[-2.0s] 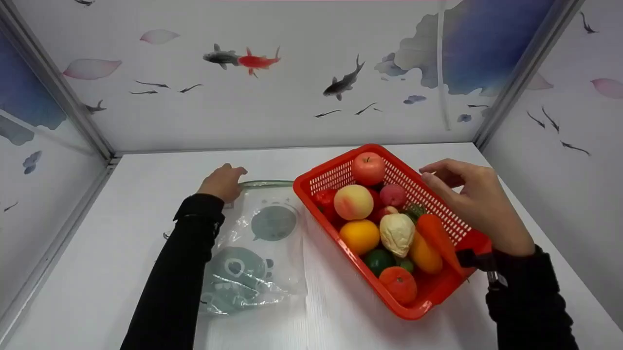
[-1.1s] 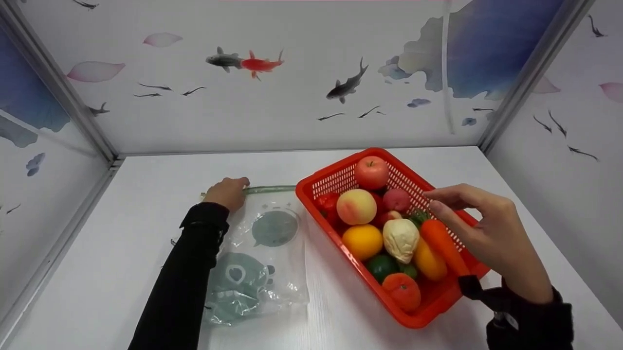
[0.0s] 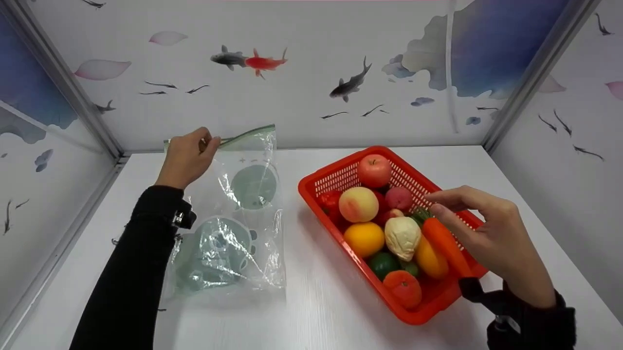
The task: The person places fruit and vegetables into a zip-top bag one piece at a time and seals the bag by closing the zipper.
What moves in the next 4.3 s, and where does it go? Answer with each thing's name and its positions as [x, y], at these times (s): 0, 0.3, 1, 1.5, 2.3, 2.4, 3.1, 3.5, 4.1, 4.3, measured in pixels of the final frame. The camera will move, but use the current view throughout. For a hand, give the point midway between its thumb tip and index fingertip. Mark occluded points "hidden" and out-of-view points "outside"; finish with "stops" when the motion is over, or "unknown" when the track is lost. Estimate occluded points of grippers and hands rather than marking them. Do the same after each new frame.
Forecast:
clear zip-top bag with green zipper: [232, 216] [229, 228] [235, 255] [254, 266] [261, 245] [264, 245] [267, 247] [267, 247] [266, 239] [265, 238]
left hand: [223, 147] [235, 157] [288, 206] [314, 250] [235, 238] unknown
right hand: [434, 207] [430, 210] [381, 245] [327, 279] [347, 271] [349, 272] [335, 273] [373, 261] [372, 191] [366, 199]

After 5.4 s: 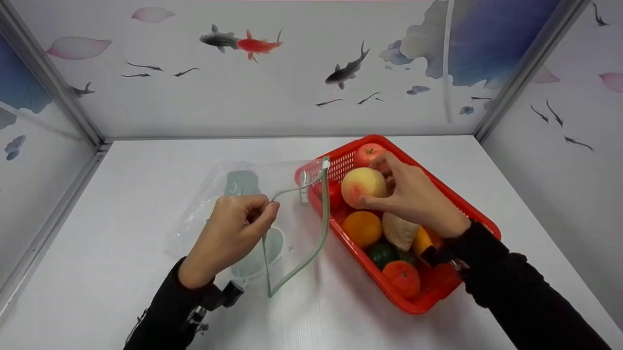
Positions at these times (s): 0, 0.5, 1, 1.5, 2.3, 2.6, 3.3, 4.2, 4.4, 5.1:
clear zip-top bag with green zipper: [265, 228] [265, 229] [264, 234] [266, 239] [272, 237] [274, 236] stops
yellow-pink peach: [363, 188] [343, 214] [296, 243] [283, 242] [271, 230] stops
orange carrot with green top: [448, 234] [448, 234] [448, 234] [448, 234] [448, 234] [448, 234] [442, 218] [437, 188] [432, 184] [416, 206]
right hand: [368, 186] [349, 214] [300, 243] [284, 239] [300, 263] [349, 247] [440, 220] [437, 189] [433, 185] [419, 204]

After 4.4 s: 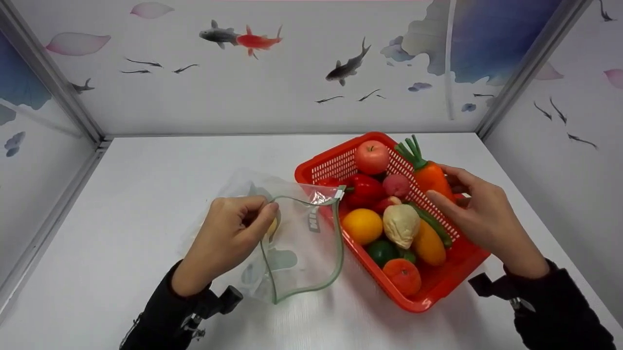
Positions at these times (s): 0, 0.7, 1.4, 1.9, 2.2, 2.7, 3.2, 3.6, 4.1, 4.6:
clear zip-top bag with green zipper: [273, 238] [273, 238] [271, 238] [270, 239] [271, 238] [269, 238] [270, 235] [274, 237] [259, 205] [237, 214]
yellow-pink peach: [272, 227] [272, 227] [272, 227] [272, 227] [272, 227] [272, 227] [272, 227] [259, 222] [262, 223] [208, 242]
orange carrot with green top: [432, 181] [416, 204] [377, 245] [338, 260] [301, 263] [276, 256] [270, 254] [271, 259] [260, 252] [221, 266]
left hand: [274, 221] [273, 221] [269, 218] [270, 218] [268, 219] [271, 222] [262, 219] [253, 213] [205, 181] [190, 165]
right hand: [434, 183] [419, 201] [395, 248] [356, 264] [313, 266] [285, 258] [299, 265] [332, 272] [327, 200] [322, 199]

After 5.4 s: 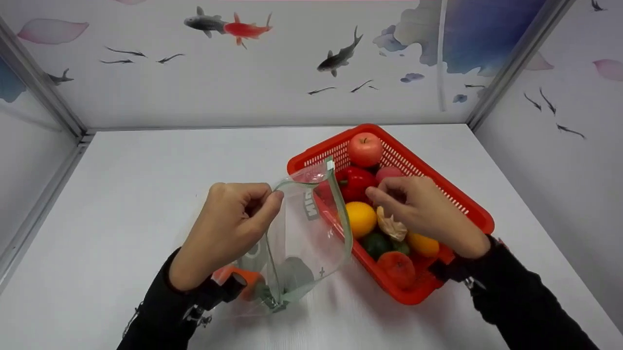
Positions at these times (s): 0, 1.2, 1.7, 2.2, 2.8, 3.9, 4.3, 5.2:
pale cream pear: [391, 224] [393, 208] [393, 190] [379, 193] [311, 218] [246, 254] stops
right hand: [375, 207] [398, 204] [402, 189] [391, 191] [320, 218] [349, 212] [397, 218] [411, 232]

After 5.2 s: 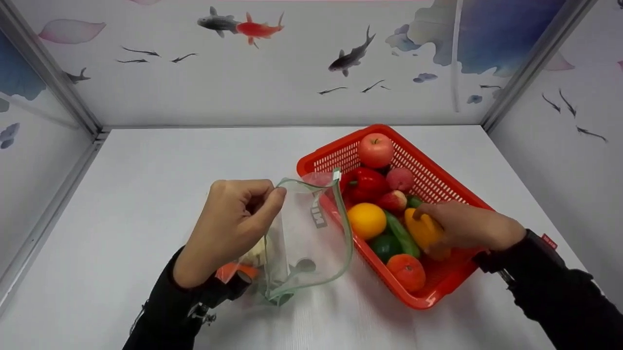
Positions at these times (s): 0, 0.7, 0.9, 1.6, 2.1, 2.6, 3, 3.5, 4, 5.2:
clear zip-top bag with green zipper: [282, 243] [282, 242] [281, 241] [280, 242] [280, 243] [280, 243] [281, 243] [272, 247] stops
red apple: [376, 151] [376, 151] [374, 149] [373, 148] [383, 148] [396, 149] [369, 188] [298, 237] [284, 247] [277, 260]
right hand: [421, 235] [386, 153] [377, 148] [373, 149] [382, 148] [395, 149] [368, 190] [294, 245] [271, 250] [295, 273]

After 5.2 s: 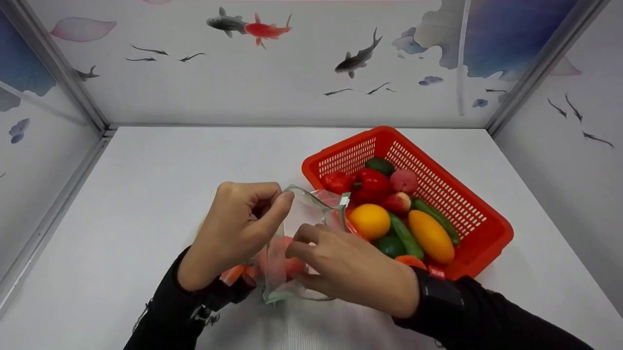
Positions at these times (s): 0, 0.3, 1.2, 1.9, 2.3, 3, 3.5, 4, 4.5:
large red bell pepper: [370, 186] [370, 186] [367, 184] [363, 184] [367, 182] [383, 172] [397, 169] [400, 177] [373, 216]
right hand: [299, 271] [328, 251] [370, 175] [366, 184] [371, 177] [387, 173] [398, 170] [403, 181] [380, 224]

